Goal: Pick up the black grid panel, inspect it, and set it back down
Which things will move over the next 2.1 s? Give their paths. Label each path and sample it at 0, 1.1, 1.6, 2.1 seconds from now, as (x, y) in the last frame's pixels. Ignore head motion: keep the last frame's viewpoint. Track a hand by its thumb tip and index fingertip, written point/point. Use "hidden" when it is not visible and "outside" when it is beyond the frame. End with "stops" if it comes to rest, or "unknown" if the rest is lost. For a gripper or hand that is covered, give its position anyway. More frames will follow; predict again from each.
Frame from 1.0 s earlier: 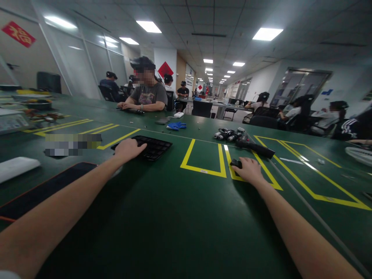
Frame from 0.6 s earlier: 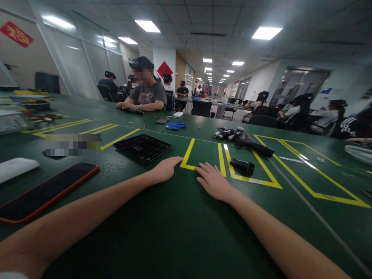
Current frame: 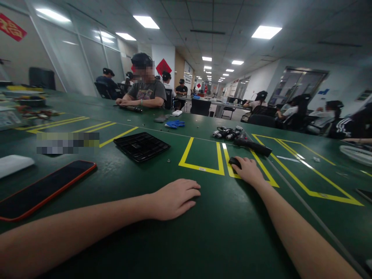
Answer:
black grid panel: (142, 146) (145, 146) (188, 154) (203, 170)
small black plastic stand piece: (237, 163) (237, 162) (207, 165) hidden
left hand: (195, 207)/(204, 200) (145, 147)/(134, 146) (179, 157)/(175, 154) (190, 167)/(187, 162)
right hand: (233, 164)/(235, 157) (234, 163)/(236, 157) (201, 170)/(201, 160) (199, 174)/(195, 162)

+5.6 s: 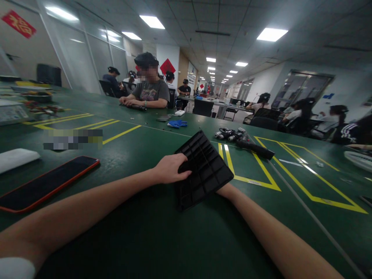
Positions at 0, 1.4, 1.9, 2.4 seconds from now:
black grid panel: (202, 168) (152, 145) stops
left hand: (189, 171)/(186, 162) (197, 212)/(207, 195) (171, 168)/(174, 169) (150, 135)/(149, 139)
right hand: (199, 176)/(197, 161) (233, 163)/(235, 158) stops

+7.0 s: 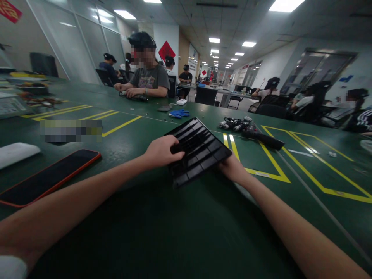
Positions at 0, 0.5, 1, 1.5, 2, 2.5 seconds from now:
black grid panel: (196, 150) (156, 137) (157, 137) stops
left hand: (181, 154)/(177, 148) (160, 134)/(153, 136) (188, 167)/(197, 162) (191, 168)/(189, 163) (159, 129)/(160, 128) (159, 139)/(151, 137)
right hand: (217, 158)/(216, 144) (232, 154)/(236, 143) (198, 173)/(195, 162) (236, 156)/(239, 150) stops

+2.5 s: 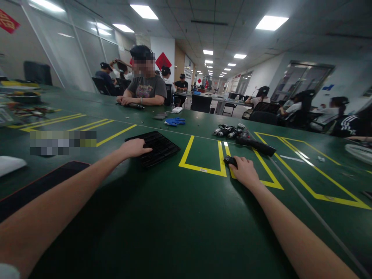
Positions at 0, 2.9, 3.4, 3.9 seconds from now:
black grid panel: (153, 148) (199, 178) (201, 177) (171, 139)
small black plastic stand piece: (232, 161) hidden hidden (229, 153)
left hand: (154, 150)/(146, 148) (185, 171)/(178, 177) (186, 180)/(187, 168) (166, 144)/(159, 144)
right hand: (230, 163)/(233, 157) (196, 188)/(190, 171) (198, 184)/(192, 169) (226, 158)/(228, 149)

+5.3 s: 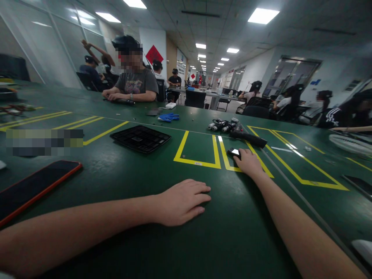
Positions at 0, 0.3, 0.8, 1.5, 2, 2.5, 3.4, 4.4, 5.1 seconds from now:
black grid panel: (141, 139) (141, 139) (141, 139) (176, 133) (196, 142) (200, 146) (199, 146) (199, 144) (156, 125)
small black plastic stand piece: (235, 154) (234, 154) (233, 154) (209, 146) hidden hidden hidden hidden (218, 141)
left hand: (204, 212)/(213, 202) (190, 157)/(185, 156) (142, 121)/(139, 124) (172, 136)/(166, 137) (192, 146)/(190, 141) (181, 143)/(183, 140) (191, 146)/(189, 146) (190, 142)/(187, 143) (161, 130)/(153, 132)
right hand: (235, 156)/(238, 151) (234, 156)/(238, 151) (233, 156)/(237, 151) (207, 150)/(208, 142) (199, 153)/(197, 143) (198, 155)/(194, 147) (198, 155)/(192, 150) (198, 155)/(193, 148) (216, 146)/(215, 138)

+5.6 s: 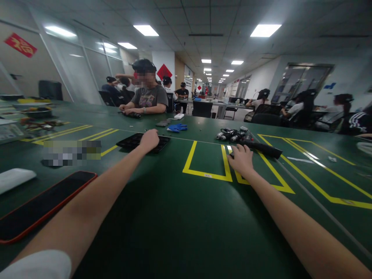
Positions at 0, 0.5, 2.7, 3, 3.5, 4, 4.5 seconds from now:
black grid panel: (144, 143) (145, 143) (206, 154) (209, 156) (210, 158) stops
small black plastic stand piece: (234, 156) (241, 159) hidden hidden hidden hidden hidden
left hand: (158, 137)/(159, 136) (189, 158)/(193, 157) (198, 155)/(196, 151) (202, 160)/(200, 155) (191, 158)/(193, 153) (196, 155)/(194, 157) (200, 159)/(198, 158)
right hand: (227, 156)/(230, 148) (212, 159)/(212, 152) (210, 163)/(208, 153) (209, 165)/(206, 156) (210, 169)/(203, 161) stops

